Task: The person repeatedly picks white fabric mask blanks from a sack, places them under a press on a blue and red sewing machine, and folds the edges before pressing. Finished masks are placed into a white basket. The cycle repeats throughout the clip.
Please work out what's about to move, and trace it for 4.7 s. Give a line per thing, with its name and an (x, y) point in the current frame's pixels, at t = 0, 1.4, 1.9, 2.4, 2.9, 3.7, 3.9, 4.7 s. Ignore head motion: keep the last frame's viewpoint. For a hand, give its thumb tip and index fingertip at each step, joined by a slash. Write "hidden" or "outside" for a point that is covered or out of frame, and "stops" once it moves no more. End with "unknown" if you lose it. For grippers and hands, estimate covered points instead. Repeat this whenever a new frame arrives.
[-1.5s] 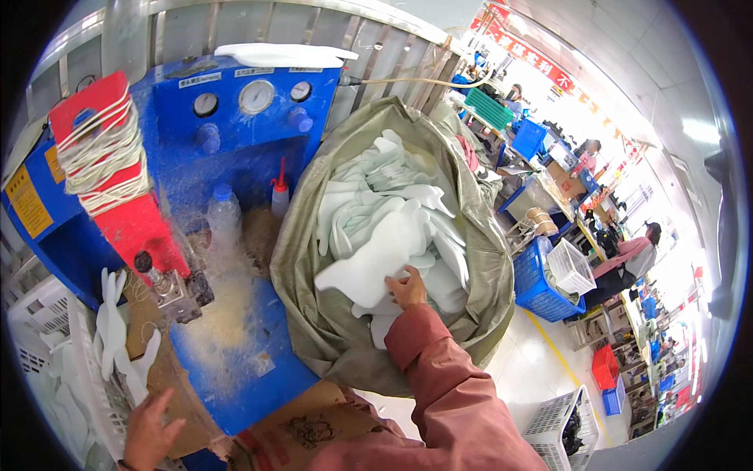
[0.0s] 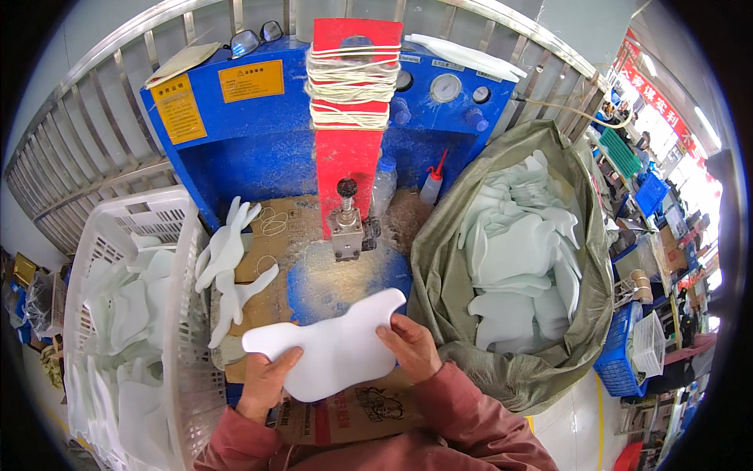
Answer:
wide white mask blank: (332, 350) (300, 318) (325, 302) (347, 287) (340, 288) (368, 295) (377, 298) (414, 310)
left hand: (299, 351)/(293, 328) (251, 322)/(249, 294) (279, 303)/(278, 279) (302, 283)/(300, 268) (297, 284)/(294, 268) (323, 294)/(319, 269) (334, 299)/(332, 275) (374, 308)/(371, 298)
right hand: (377, 331)/(373, 321) (354, 291)/(344, 281) (379, 277)/(373, 267) (401, 260)/(394, 248) (396, 262)/(388, 253) (424, 273)/(416, 262) (434, 279)/(426, 268) (469, 295)/(462, 283)

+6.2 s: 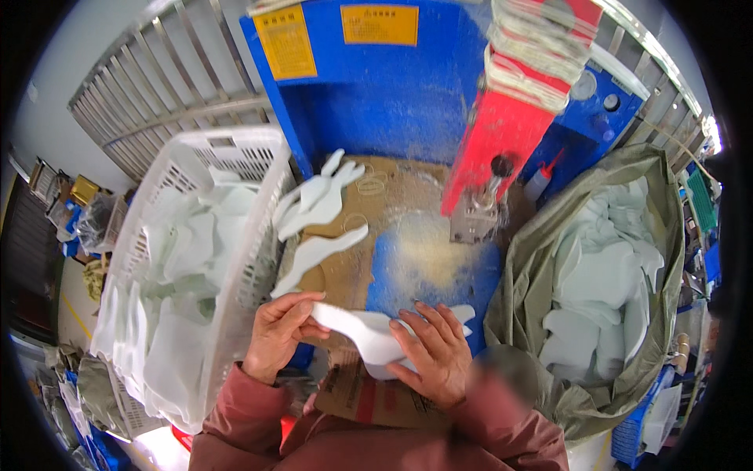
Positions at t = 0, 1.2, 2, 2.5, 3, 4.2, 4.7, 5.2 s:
wide white mask blank: (394, 347) (393, 351) (395, 352) (397, 351) (394, 351) (413, 354) (412, 354) (410, 344)
narrow curved white strip: (376, 339) (400, 334) (401, 333) (403, 331) (403, 331) (411, 331) stops
left hand: (304, 302)/(321, 294) (346, 322)/(347, 313) (347, 326)/(348, 314) (348, 324)/(347, 316) (349, 317)/(343, 310) (387, 330)/(380, 323) (386, 329)/(380, 322) (433, 342)/(425, 336)
right hand: (397, 361)/(398, 322) (409, 362)/(403, 330) (406, 356)/(402, 327) (408, 355)/(403, 329) (409, 344)/(403, 330) (450, 319)/(449, 311) (445, 317)/(444, 309) (458, 319)/(458, 307)

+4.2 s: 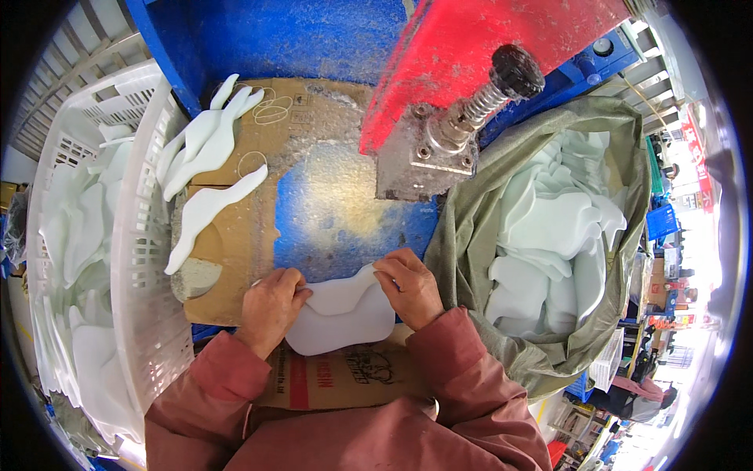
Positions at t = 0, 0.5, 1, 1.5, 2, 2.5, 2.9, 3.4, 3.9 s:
wide white mask blank: (340, 320) (339, 320) (335, 309) (334, 310) (334, 309) (356, 299) (347, 309) (152, 179) (109, 180)
narrow curved white strip: (334, 297) (335, 296) (334, 292) (331, 292) (331, 291) (348, 284) (338, 291) (164, 173) hidden
left hand: (306, 293)/(296, 287) (304, 292)/(296, 285) (362, 302)/(352, 296) (359, 305)/(351, 298) (360, 305)/(353, 300) (375, 291)/(363, 285) (360, 297)/(358, 271) (118, 214)/(127, 197) (107, 221)/(90, 179)
right hand: (379, 274)/(378, 265) (374, 271)/(372, 262) (390, 273)/(389, 260) (400, 268)/(401, 263) (396, 266)/(398, 260) (402, 260)/(403, 256) (395, 298)/(395, 286) (427, 282)/(437, 247) (589, 269)/(593, 267)

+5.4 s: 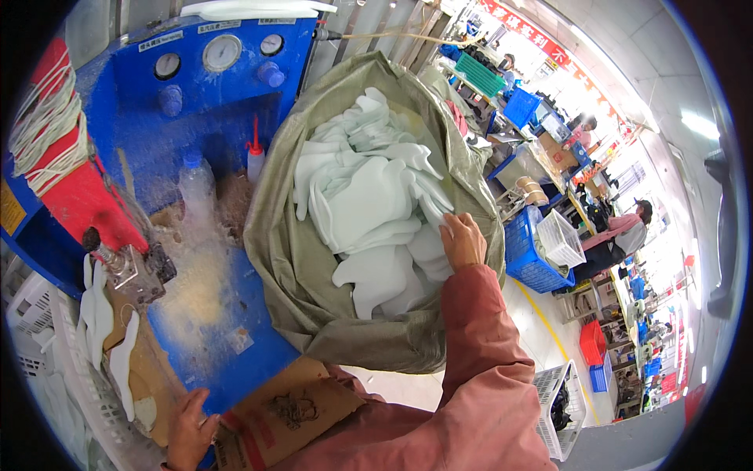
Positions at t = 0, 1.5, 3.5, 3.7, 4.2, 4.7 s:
wide white mask blank: (433, 210) (331, 224) (162, 378) (167, 372) (175, 346) (190, 323)
left hand: (215, 423)/(204, 396) (245, 406)/(235, 381) (142, 410)/(118, 378) (142, 404)/(120, 372) (147, 379)/(126, 346) (159, 350)/(147, 321)
right hand: (440, 230)/(446, 219) (346, 257)/(347, 247) (192, 330)/(181, 312) (196, 321)/(188, 304) (213, 301)/(207, 287) (235, 277)/(228, 265)

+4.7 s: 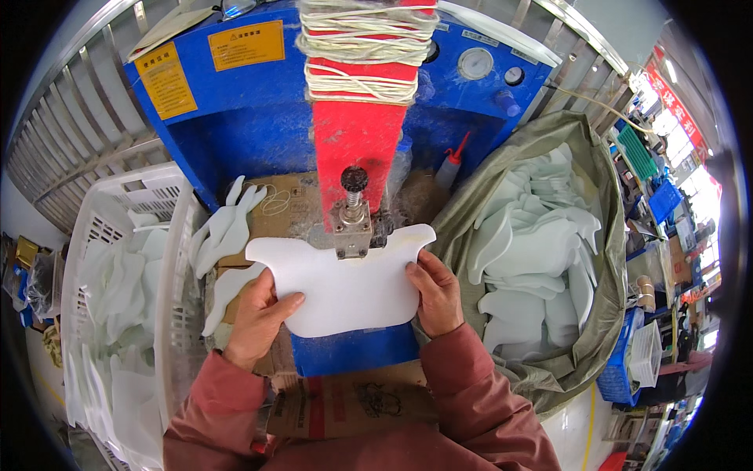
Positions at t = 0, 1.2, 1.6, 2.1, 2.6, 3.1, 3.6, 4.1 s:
wide white mask blank: (346, 287) (380, 296) (400, 307) (409, 319) (347, 350) (335, 357) (339, 353) (339, 353)
narrow curved white strip: (228, 286) (228, 286) (228, 286) (228, 286) (234, 282) (227, 286) (302, 352) (337, 371)
left hand: (299, 297)/(299, 266) (335, 301)/(333, 272) (359, 309)/(358, 281) (365, 326)/(359, 305) (221, 326)/(211, 309) (191, 316)/(188, 302) (240, 360)/(245, 352) (261, 359)/(270, 340)
right hand: (410, 266)/(404, 252) (448, 284)/(439, 268) (466, 299)/(459, 282) (467, 313)/(461, 297) (396, 349)/(408, 352) (348, 348)/(343, 332) (339, 380)/(326, 327) (349, 397)/(336, 353)

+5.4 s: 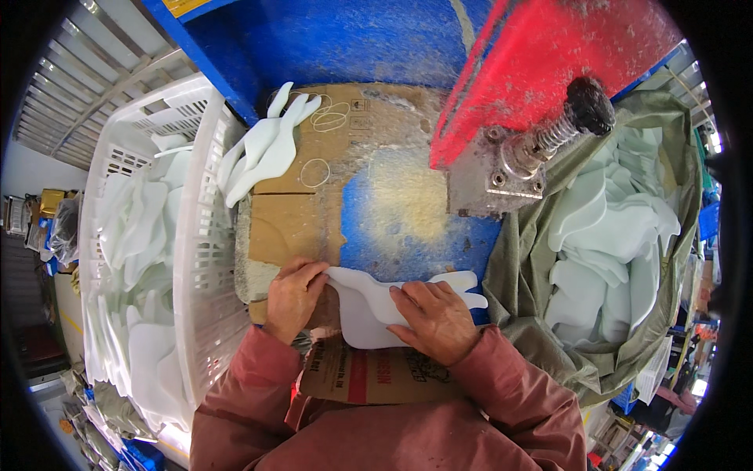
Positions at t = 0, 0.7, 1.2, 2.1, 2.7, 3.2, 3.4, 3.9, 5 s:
wide white mask blank: (382, 318) (385, 318) (388, 317) (401, 317) (394, 312) (394, 312) (395, 313) (394, 312) (419, 297)
narrow curved white strip: (391, 301) (396, 297) (398, 295) (407, 298) (401, 293) stops
left hand: (324, 276)/(324, 264) (325, 275)/(322, 270) (372, 291)/(375, 279) (376, 294)/(377, 289) (421, 317)/(431, 300) (423, 310)/(431, 293) (422, 311)/(432, 294) (423, 312)/(432, 292) (433, 295)/(430, 264)
right hand: (397, 329)/(395, 293) (398, 317)/(399, 292) (398, 312)/(395, 287) (449, 284)/(448, 276) (446, 283)/(446, 273) (466, 284)/(469, 278) (465, 280)/(468, 277) (466, 278)/(472, 273) (470, 297)/(472, 274)

